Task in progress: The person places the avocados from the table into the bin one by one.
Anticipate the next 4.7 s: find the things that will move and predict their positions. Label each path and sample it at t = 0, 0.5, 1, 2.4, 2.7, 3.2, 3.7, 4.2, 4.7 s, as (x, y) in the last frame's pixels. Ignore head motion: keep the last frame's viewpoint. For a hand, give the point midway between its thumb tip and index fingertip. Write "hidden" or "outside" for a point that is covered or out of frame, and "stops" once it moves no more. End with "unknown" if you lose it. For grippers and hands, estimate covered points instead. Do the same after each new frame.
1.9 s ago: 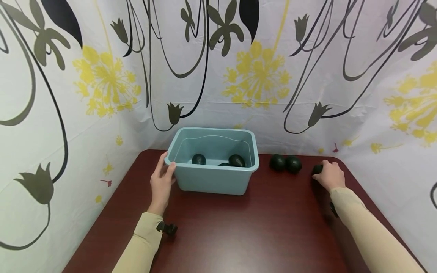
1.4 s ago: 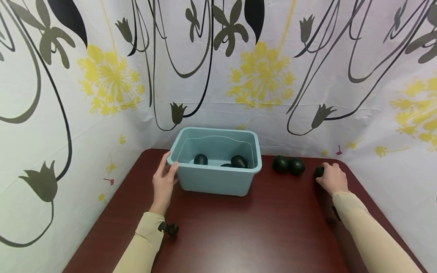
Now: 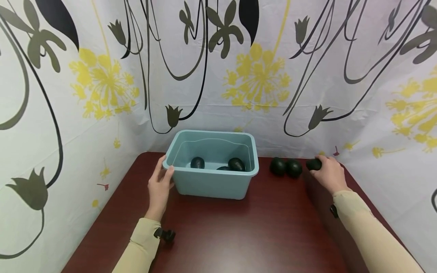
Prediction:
dark green avocado: (315, 165) (311, 160) (303, 155) (262, 139) (251, 139) (239, 145) (237, 143) (196, 162) (196, 162)
right hand: (317, 164) (314, 159) (305, 155) (263, 139) (251, 139) (240, 144) (238, 144) (242, 142) (258, 140)

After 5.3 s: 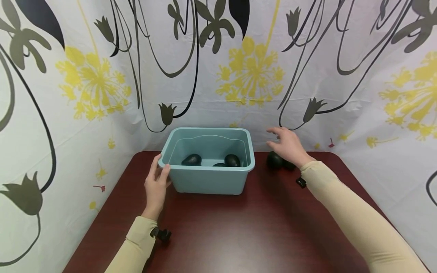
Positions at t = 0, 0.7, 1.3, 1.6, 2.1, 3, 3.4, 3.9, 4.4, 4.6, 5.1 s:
dark green avocado: (274, 160) (274, 160) (273, 159) (272, 161) (271, 162) (272, 162) (273, 160) (275, 158) (275, 154) (274, 151) (273, 147)
right hand: (271, 137) (275, 148) (274, 156) (273, 159) (272, 160) (275, 161) (276, 160) (277, 157) (277, 153) (276, 150) (274, 146)

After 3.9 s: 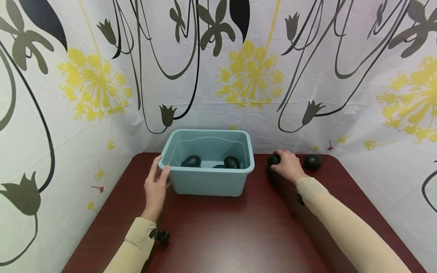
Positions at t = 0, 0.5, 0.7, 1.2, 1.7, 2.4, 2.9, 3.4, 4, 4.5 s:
dark green avocado: (274, 159) (275, 155) (274, 152) (272, 148) (268, 142) (259, 133) (252, 128) (240, 130) (227, 126) (219, 130)
right hand: (277, 159) (277, 155) (275, 152) (274, 148) (269, 141) (261, 133) (253, 127) (241, 129) (227, 126) (219, 130)

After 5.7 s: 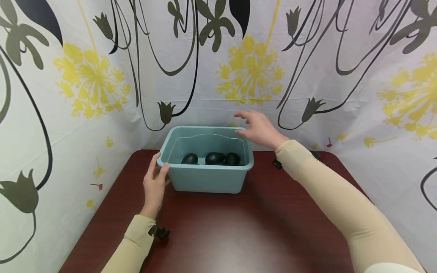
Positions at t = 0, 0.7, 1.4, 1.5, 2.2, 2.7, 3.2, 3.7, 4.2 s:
right hand: (238, 124) (282, 116) (305, 134) (305, 137) (310, 154) (311, 156) stops

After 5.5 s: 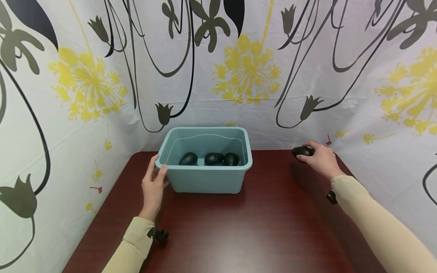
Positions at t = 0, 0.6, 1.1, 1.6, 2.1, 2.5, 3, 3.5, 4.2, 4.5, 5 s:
dark green avocado: (302, 153) (293, 147) (284, 141) (276, 138) (265, 131) (248, 123) (229, 122) (215, 121) (205, 136) (198, 162) (198, 162)
right hand: (304, 150) (295, 145) (285, 139) (278, 136) (267, 130) (250, 122) (229, 122) (215, 121) (210, 128) (210, 131) (215, 129)

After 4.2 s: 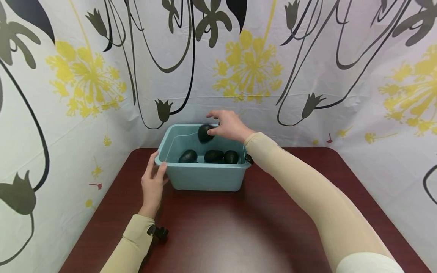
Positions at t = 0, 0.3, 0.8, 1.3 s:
dark green avocado: (206, 133) (198, 160) stops
right hand: (210, 125) (211, 129) (215, 126) (225, 129)

